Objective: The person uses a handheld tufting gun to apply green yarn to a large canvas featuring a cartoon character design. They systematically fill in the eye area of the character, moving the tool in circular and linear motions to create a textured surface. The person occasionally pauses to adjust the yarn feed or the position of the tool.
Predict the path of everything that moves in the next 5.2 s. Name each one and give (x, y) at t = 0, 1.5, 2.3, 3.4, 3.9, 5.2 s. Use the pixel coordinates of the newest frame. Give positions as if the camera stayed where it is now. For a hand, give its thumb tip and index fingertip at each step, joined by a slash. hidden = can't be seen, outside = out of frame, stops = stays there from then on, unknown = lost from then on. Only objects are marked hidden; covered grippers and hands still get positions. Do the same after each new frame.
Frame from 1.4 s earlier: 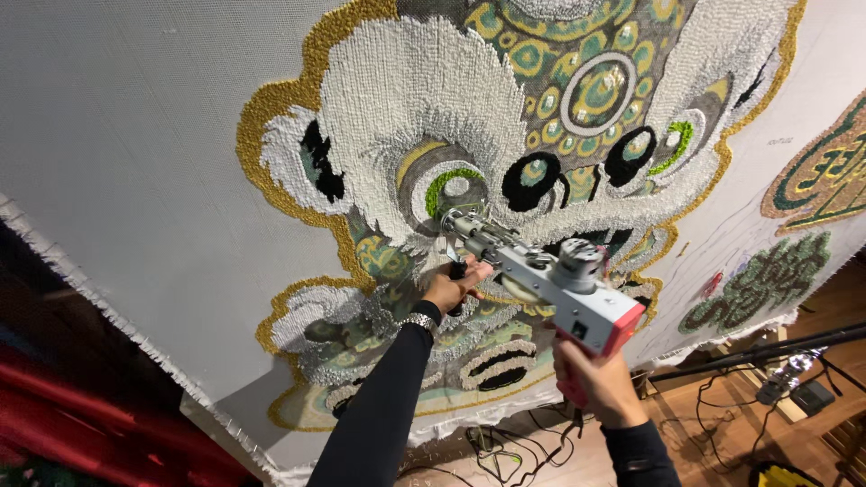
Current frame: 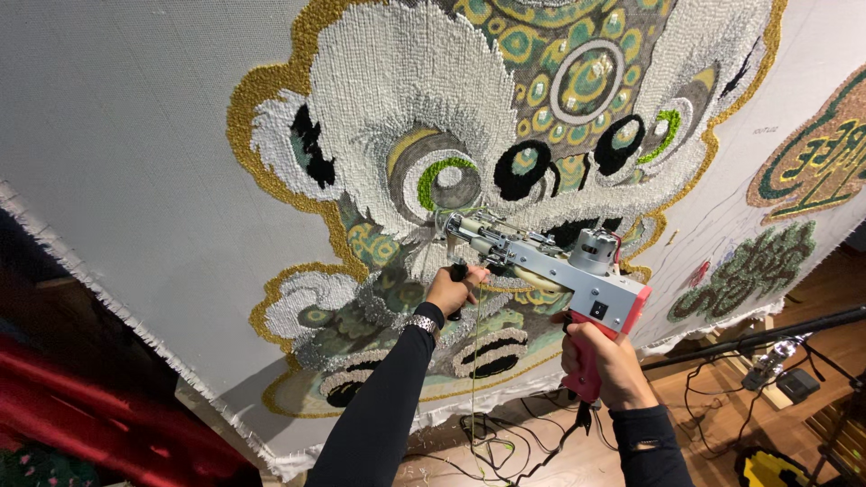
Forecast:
grey and pink tufting gun: (568, 280) (526, 272) (597, 289) (567, 272) (534, 266) (541, 267)
left hand: (481, 272)/(487, 273) (464, 247)/(465, 244) (501, 275)/(502, 277) (486, 265)/(485, 264) (472, 252)/(471, 251) (472, 251)/(469, 242)
right hand: (574, 328)/(564, 329) (521, 322)/(520, 322) (610, 345)/(604, 352) (576, 320)/(563, 318) (534, 312)/(524, 306) (544, 315)/(535, 307)

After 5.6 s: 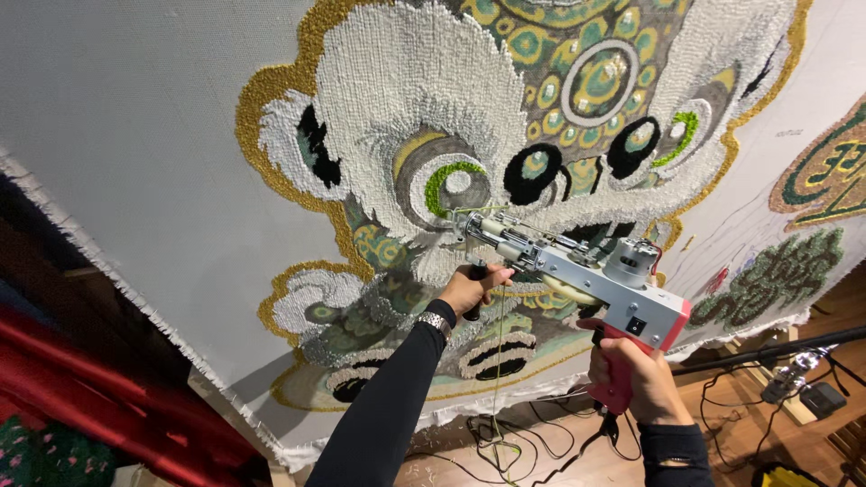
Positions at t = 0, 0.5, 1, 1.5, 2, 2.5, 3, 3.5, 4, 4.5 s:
grey and pink tufting gun: (595, 287) (610, 301) (606, 293) (607, 295) (591, 290) (587, 286) (558, 274) (526, 278) stops
left hand: (506, 273)/(507, 278) (512, 284)/(513, 289) (511, 270)/(511, 274) (513, 278)/(513, 278) (502, 287)/(502, 290) (497, 287)/(499, 291) (490, 266)/(489, 264) (468, 248)/(466, 263) (464, 246)/(465, 253) (465, 244)/(467, 244)
right hand: (607, 342)/(583, 326) (620, 363)/(592, 343) (616, 352)/(590, 334) (619, 354)/(593, 341) (602, 346)/(578, 337) (598, 341)/(577, 332) (564, 326)/(550, 316) (517, 325)/(519, 314) (511, 326)/(514, 331) (513, 330)/(513, 321)

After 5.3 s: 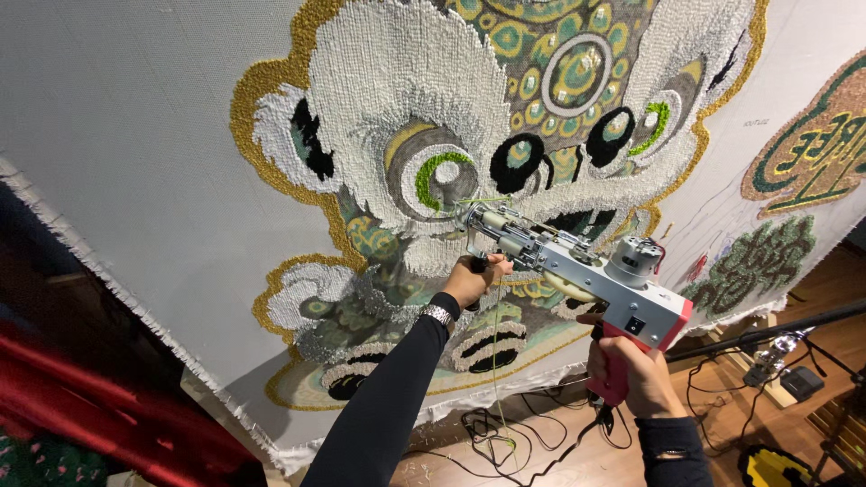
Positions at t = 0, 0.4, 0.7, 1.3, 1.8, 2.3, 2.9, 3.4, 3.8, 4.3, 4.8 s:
grey and pink tufting gun: (595, 283) (580, 283) (571, 281) (588, 288) (595, 292) (594, 289) (586, 286) (578, 280) (574, 278) (591, 271) (585, 265)
left hand: (509, 264)/(506, 267) (496, 271)/(497, 270) (492, 269)/(496, 272) (478, 255)/(473, 260) (441, 226)/(451, 227) (486, 287)/(468, 259) (498, 279)/(498, 281) (498, 281)/(485, 286) (496, 271)/(483, 254) (501, 275)/(503, 279) (499, 271)/(498, 276)
right hand: (606, 339)/(583, 320) (592, 338)/(571, 327) (585, 335)/(564, 321) (601, 343)/(580, 333) (606, 350)/(581, 335) (603, 346)/(575, 331) (594, 339)/(568, 326) (588, 334)/(564, 324) (585, 329)/(563, 321) (610, 322)/(589, 320) (601, 317)/(571, 310)

